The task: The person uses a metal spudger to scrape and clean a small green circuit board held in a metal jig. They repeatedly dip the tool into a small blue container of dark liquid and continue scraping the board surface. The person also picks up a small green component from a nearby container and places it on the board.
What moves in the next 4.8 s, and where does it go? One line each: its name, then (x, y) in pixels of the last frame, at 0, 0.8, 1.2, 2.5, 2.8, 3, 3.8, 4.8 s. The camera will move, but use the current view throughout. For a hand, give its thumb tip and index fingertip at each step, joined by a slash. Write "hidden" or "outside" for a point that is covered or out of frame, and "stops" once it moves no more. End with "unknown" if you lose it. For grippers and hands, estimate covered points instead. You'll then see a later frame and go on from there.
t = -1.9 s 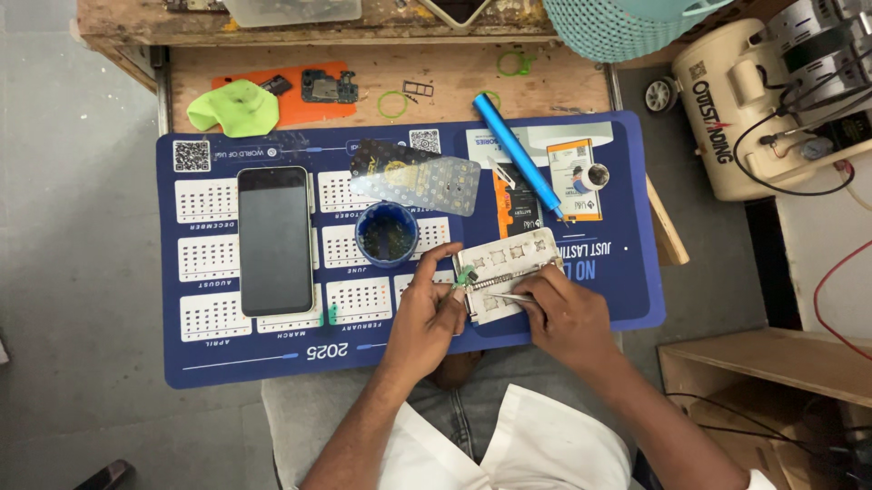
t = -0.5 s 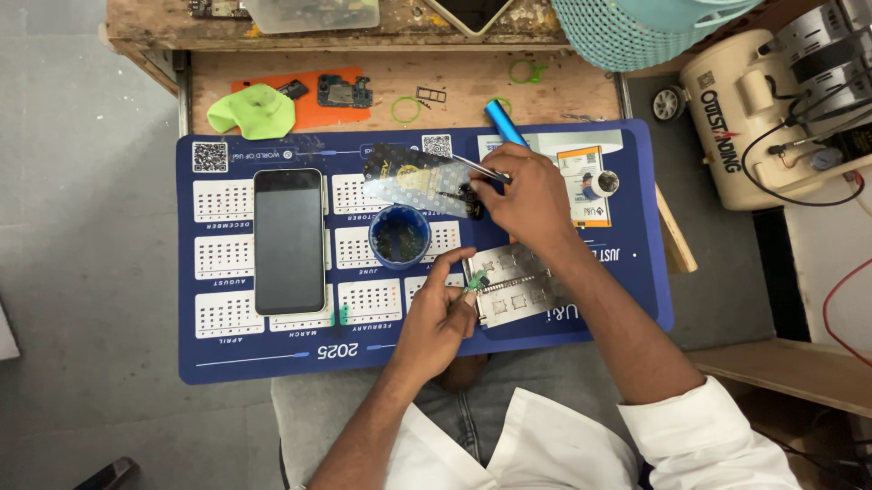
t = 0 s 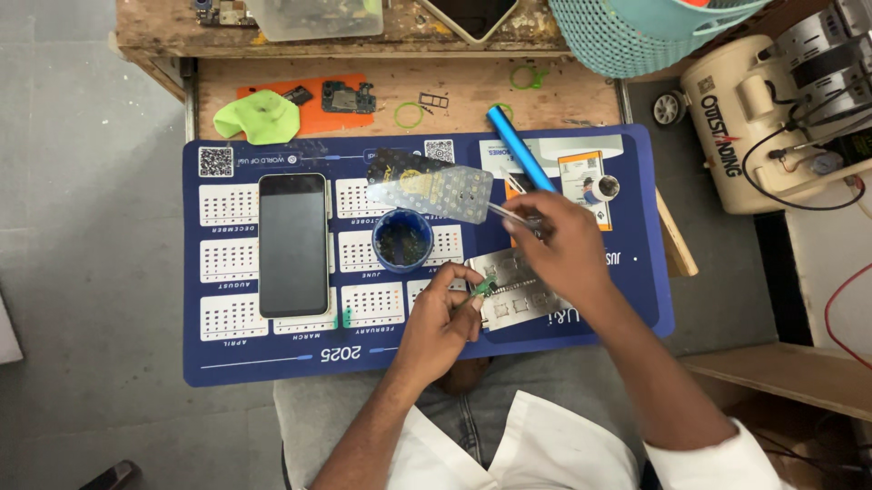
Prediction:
small green circuit board: (482, 287) (488, 287) (506, 312) (517, 325) stops
thin metal spudger tool: (512, 215) (565, 278) (548, 321) hidden (564, 355) (564, 355) hidden hidden
left hand: (480, 300)/(480, 284) (471, 288)/(478, 283) (496, 313)/(500, 299) (502, 339)/(502, 315) (496, 330)/(496, 319) (494, 331)/(494, 320) (475, 318)/(473, 315) (498, 335)/(495, 327)
right hand: (509, 224)/(513, 210) (558, 282)/(560, 274) (526, 330)/(525, 292) (542, 332)/(547, 306) (535, 332)/(538, 316) (532, 333)/(536, 318) (539, 327)/(541, 302) (538, 328)/(540, 304)

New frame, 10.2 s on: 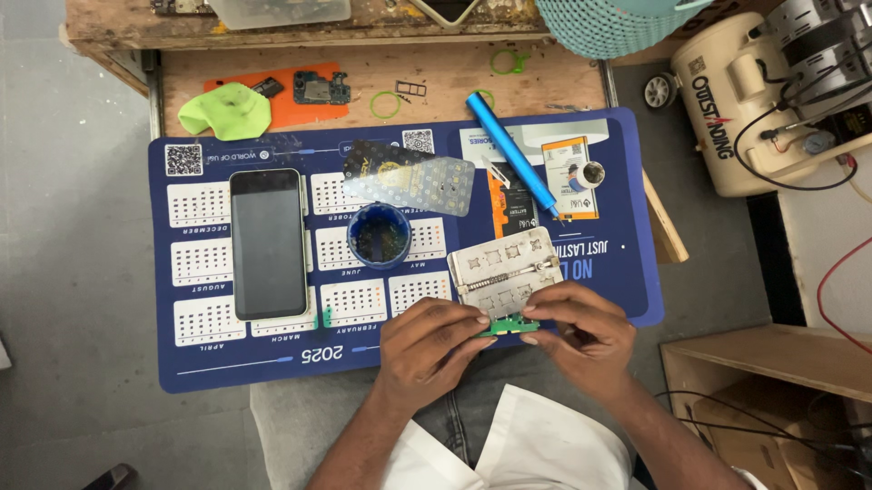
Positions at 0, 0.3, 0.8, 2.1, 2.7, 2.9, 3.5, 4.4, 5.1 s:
small green circuit board: (510, 325) (508, 324) (508, 323) (498, 328) (505, 324) (511, 334) (535, 416) (544, 435) (543, 436)
thin metal spudger tool: hidden hidden hidden (542, 348) (575, 371) (586, 378) (634, 412) (658, 442) (658, 442)
left hand: (494, 340)/(483, 323) (486, 332)/(480, 321) (490, 338)/(484, 315) (489, 335)/(489, 329) (487, 340)/(483, 310) (490, 352)/(482, 323) (514, 441)/(497, 394) (512, 461)/(496, 410) (512, 458)/(496, 411)
right hand: (524, 331)/(530, 308) (526, 330)/(531, 310) (520, 337)/(523, 310) (512, 341)/(507, 324) (527, 336)/(533, 309) (531, 345)/(538, 312) (567, 444)/(566, 384) (583, 468)/(579, 410) (582, 464)/(579, 411)

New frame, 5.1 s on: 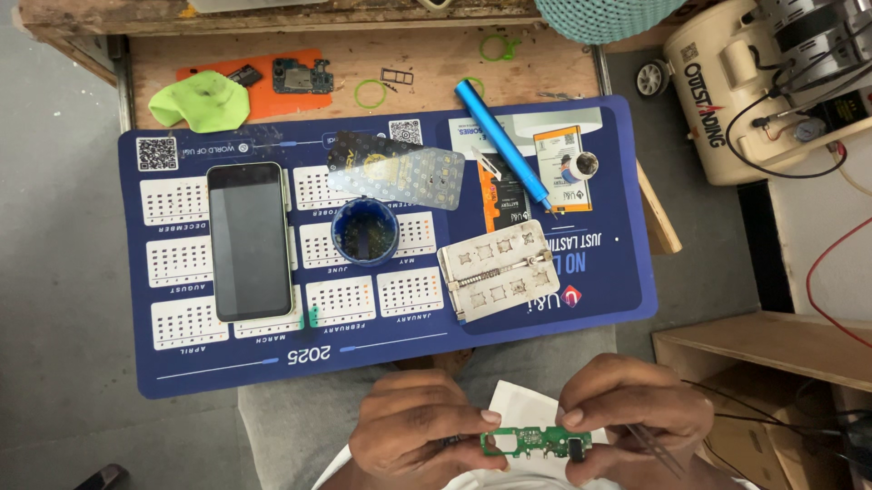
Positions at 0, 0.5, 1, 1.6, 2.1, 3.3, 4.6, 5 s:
small green circuit board: (535, 442) (535, 439) (534, 440) (535, 443) (534, 439) (533, 437) (623, 415) (633, 433)
thin metal spudger tool: (654, 448) (653, 446) (652, 448) (656, 450) (655, 447) (653, 445) (670, 413) (664, 425)
left hand: (504, 467)/(487, 417) (504, 467)/(486, 415) (503, 463)/(487, 415) (501, 466)/(488, 414) (502, 466)/(487, 414) (503, 462)/(484, 416) (616, 440)/(607, 409) (619, 448)/(616, 426)
right hand: (575, 470)/(573, 415) (565, 469)/(570, 414) (568, 472)/(571, 416) (576, 473)/(574, 419) (570, 472)/(571, 415) (560, 458)/(568, 409) (633, 417)/(628, 390) (621, 415)/(619, 388)

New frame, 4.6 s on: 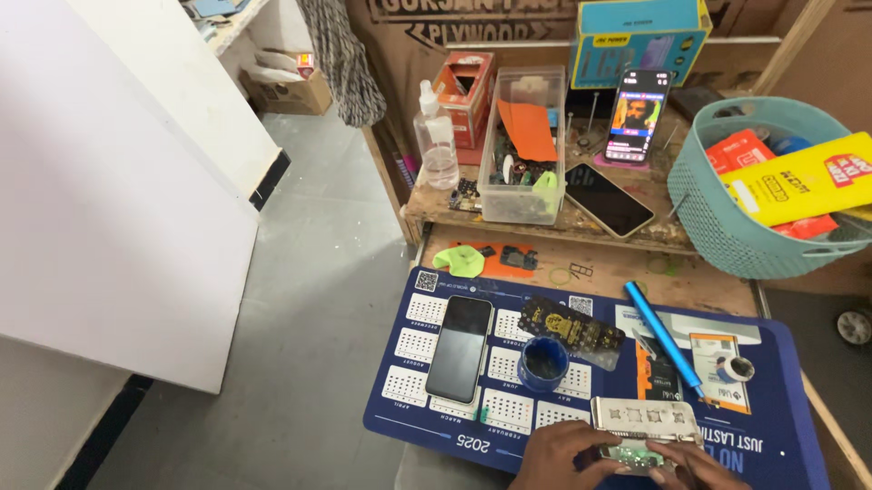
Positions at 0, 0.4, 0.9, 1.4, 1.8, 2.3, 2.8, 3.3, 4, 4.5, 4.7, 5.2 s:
small green circuit board: (634, 456) (645, 478) (649, 466) (653, 453) (599, 387) (588, 378) (548, 336) (521, 328) (513, 321) stops
thin metal spudger tool: (685, 464) (679, 476) (661, 449) (642, 421) (625, 397) (614, 385) (597, 348) (593, 328) stops
silver metal PCB jig: (646, 429) (646, 429) (646, 429) (646, 429) (646, 429) (646, 429) (646, 429) (646, 429) (646, 429) (646, 429) (646, 429) (609, 303)
left hand: (622, 471)/(614, 440) (628, 484)/(625, 464) (637, 478)/(639, 472) (642, 463)/(638, 448) (594, 401)/(584, 384) (578, 390)/(572, 371) (536, 349)/(532, 329) (516, 341)/(508, 323) (507, 334)/(499, 319) stops
right hand: (647, 466)/(643, 438) (636, 463)/(634, 435) (634, 445)/(630, 419) (643, 434)/(639, 410) (619, 404)/(615, 378) (600, 392)/(602, 370) (581, 353)/(590, 336) (585, 328)/(588, 319) (572, 327)/(585, 319) (573, 326)/(581, 319) (582, 325)/(580, 314) (578, 326)/(586, 320)

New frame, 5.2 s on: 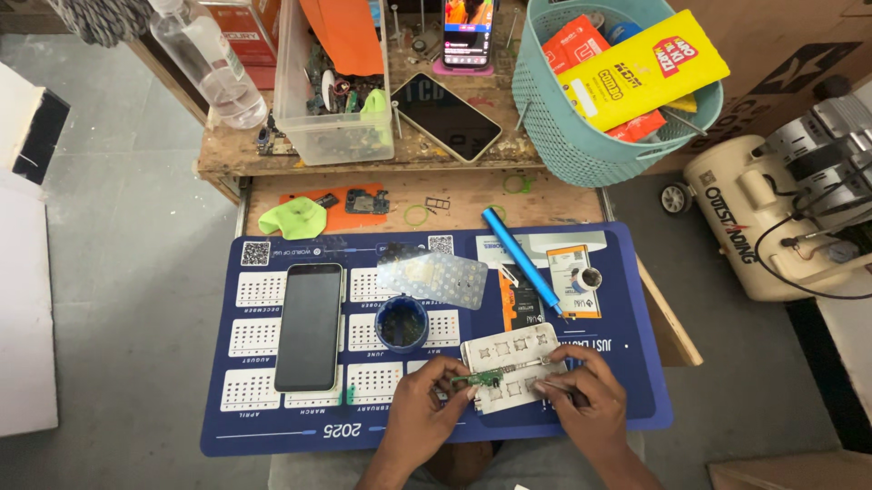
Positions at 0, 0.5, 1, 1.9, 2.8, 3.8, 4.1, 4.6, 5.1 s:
small green circuit board: (478, 380) (476, 378) (471, 393) (460, 385) stops
thin metal spudger tool: (556, 385) (542, 384) (520, 361) (518, 337) (416, 303) (482, 332) (512, 376) (508, 378) (506, 382)
silver metal PCB jig: (514, 366) (512, 368) (508, 357) (525, 305) hidden (519, 308) stops
left hand: (471, 391)/(465, 378) (467, 385)/(464, 382) (464, 391)/(463, 383) (460, 385)/(451, 385) (457, 393)/(456, 378) (445, 392)/(455, 358) stops
right hand: (542, 384)/(548, 378) (537, 390)/(529, 360) (539, 366)/(522, 351) (529, 352)/(515, 320) (438, 305)/(421, 304) (503, 337)/(502, 322) (530, 377)/(530, 365) (524, 380)/(526, 367) (522, 381)/(522, 371)

